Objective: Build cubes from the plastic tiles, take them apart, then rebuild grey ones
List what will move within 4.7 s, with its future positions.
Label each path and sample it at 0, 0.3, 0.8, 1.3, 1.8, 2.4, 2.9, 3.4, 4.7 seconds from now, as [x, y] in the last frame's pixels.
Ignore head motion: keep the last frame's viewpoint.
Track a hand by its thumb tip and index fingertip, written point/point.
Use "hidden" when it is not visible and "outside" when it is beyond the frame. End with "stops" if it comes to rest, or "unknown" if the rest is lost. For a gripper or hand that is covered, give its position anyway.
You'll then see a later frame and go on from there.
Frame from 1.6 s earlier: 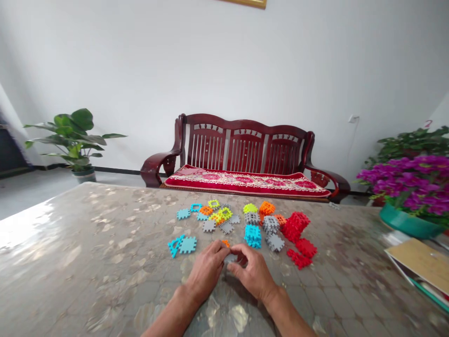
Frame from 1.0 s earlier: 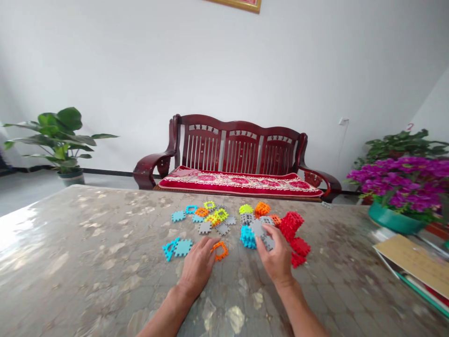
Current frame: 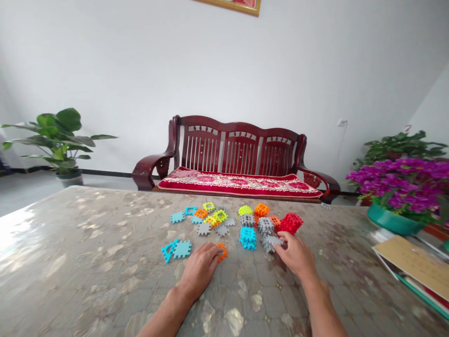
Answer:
solid grey tile: [204, 228] [204, 228] [204, 228] [204, 228] [204, 228] [204, 228] [205, 228] [200, 229] [195, 227]
solid grey tile: [222, 230] [222, 230] [222, 230] [222, 230] [222, 230] [222, 230] [222, 230] [222, 230] [211, 231]
left hand: [218, 255]/[224, 256] [219, 256]/[227, 254] [218, 263]/[228, 255] [205, 252]/[213, 247] [189, 239]/[189, 226] [203, 241]/[201, 222] [206, 236]/[205, 223] [201, 237]/[201, 222] [199, 234]/[198, 219]
right hand: [277, 244]/[277, 235] [276, 241]/[276, 236] [257, 245]/[254, 248] [247, 252]/[244, 258] [244, 255]/[242, 262] [241, 256]/[236, 260] [241, 256]/[236, 260] [241, 256]/[236, 260] [224, 237]/[217, 231]

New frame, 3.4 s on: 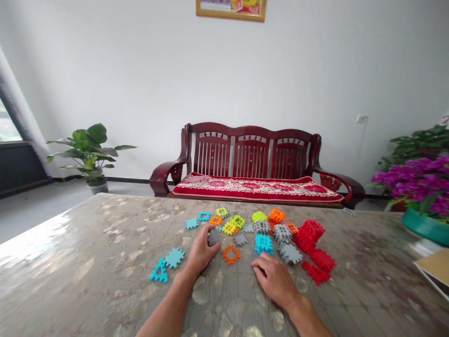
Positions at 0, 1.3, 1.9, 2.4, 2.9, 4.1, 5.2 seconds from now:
solid grey tile: [214, 237] [209, 234] [217, 235] [220, 238] [222, 240] [231, 237] [247, 232]
solid grey tile: [240, 240] [227, 239] [229, 233] [224, 236] [223, 239] [232, 236] [247, 230]
left hand: [216, 244]/[215, 229] [213, 241]/[212, 225] [225, 243]/[224, 228] [222, 247]/[227, 229] [224, 241]/[225, 229] [225, 235]/[226, 229] [220, 233]/[218, 228]
right hand: [258, 267]/[253, 270] [238, 245]/[231, 238] [238, 235]/[241, 229] [232, 239]/[234, 237] [232, 246]/[232, 238] [237, 245]/[232, 226] [249, 239]/[248, 223]

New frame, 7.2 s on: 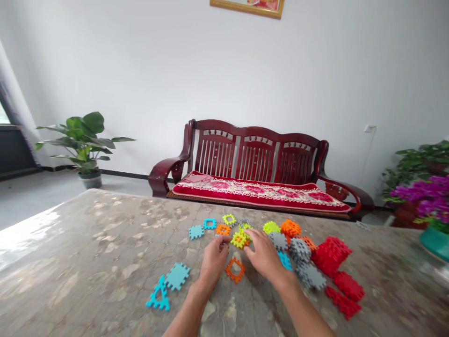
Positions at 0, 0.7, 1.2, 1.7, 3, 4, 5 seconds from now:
lime green lattice tile: [239, 241] [235, 240] [230, 243] [233, 250] [228, 249] [231, 250] [231, 251]
lime green cutout tile: [246, 230] [246, 230] [246, 230] [241, 233] [241, 232] [233, 238] [231, 239]
left hand: [224, 248]/[231, 241] [224, 240]/[226, 234] [234, 242]/[232, 237] [237, 248]/[235, 242] [223, 248]/[228, 241] [227, 241]/[228, 246] [224, 244]/[226, 250]
right hand: [251, 246]/[244, 232] [240, 247]/[234, 235] [233, 248]/[230, 237] [239, 240]/[239, 234] [247, 240]/[241, 234] [238, 248]/[229, 239] [242, 249]/[231, 228]

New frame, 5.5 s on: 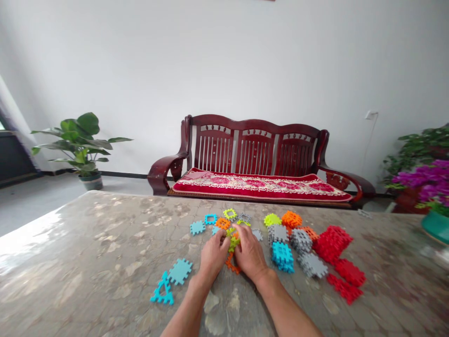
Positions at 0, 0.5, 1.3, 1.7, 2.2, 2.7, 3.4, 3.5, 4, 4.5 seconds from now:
lime green lattice tile: [232, 246] [233, 243] [231, 242] [229, 242] [226, 242] [228, 237] [273, 214] [271, 215] [267, 218] [267, 218]
lime green cutout tile: [234, 235] [240, 223] [275, 215] [271, 218] [271, 218] [271, 218] hidden hidden hidden hidden
left hand: [226, 238]/[228, 243] [227, 236]/[230, 240] [226, 238]/[231, 241] [224, 237]/[230, 237] [216, 237]/[223, 234] stops
right hand: [243, 245]/[233, 226] [242, 231]/[243, 212] [285, 222]/[272, 210] [284, 217]/[272, 207] [232, 250]/[228, 236] [237, 241]/[232, 229] [278, 220]/[271, 209] [279, 221]/[271, 210] [245, 221]/[237, 215] [232, 221]/[226, 210]

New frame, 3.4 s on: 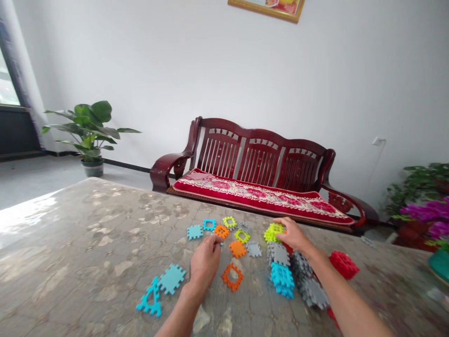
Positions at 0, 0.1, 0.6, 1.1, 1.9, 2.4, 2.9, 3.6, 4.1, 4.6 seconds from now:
lime green square frame tile: [229, 222] [229, 222] [229, 222] [229, 221] [258, 220] [275, 229] stops
lime green tile with round hole: [242, 236] [242, 236] [242, 236] [242, 236] [242, 236] [242, 236] [242, 236] [240, 234] [237, 244] hidden
right hand: [280, 236]/[272, 223] [280, 237]/[272, 224] [246, 233]/[237, 224] [231, 230]/[225, 217] [257, 229]/[254, 212] [279, 238]/[275, 221] [257, 237]/[249, 228] [246, 241]/[243, 241] [243, 249]/[240, 250] unknown

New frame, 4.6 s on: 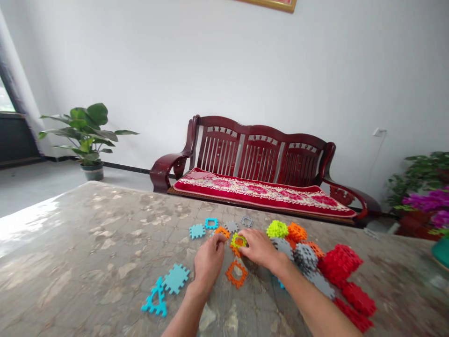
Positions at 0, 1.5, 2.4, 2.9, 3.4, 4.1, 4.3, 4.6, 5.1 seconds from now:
orange tile with round hole: [236, 273] [236, 273] [237, 271] [239, 270] [243, 281] [245, 276] [246, 273] [245, 269] [271, 248]
left hand: [220, 244]/[226, 244] [219, 243]/[226, 244] [219, 248]/[225, 246] [225, 252]/[227, 239] [221, 251]/[224, 243] [225, 253]/[227, 258] [238, 264]/[238, 270] [238, 271]/[238, 265] [232, 252]/[234, 252]

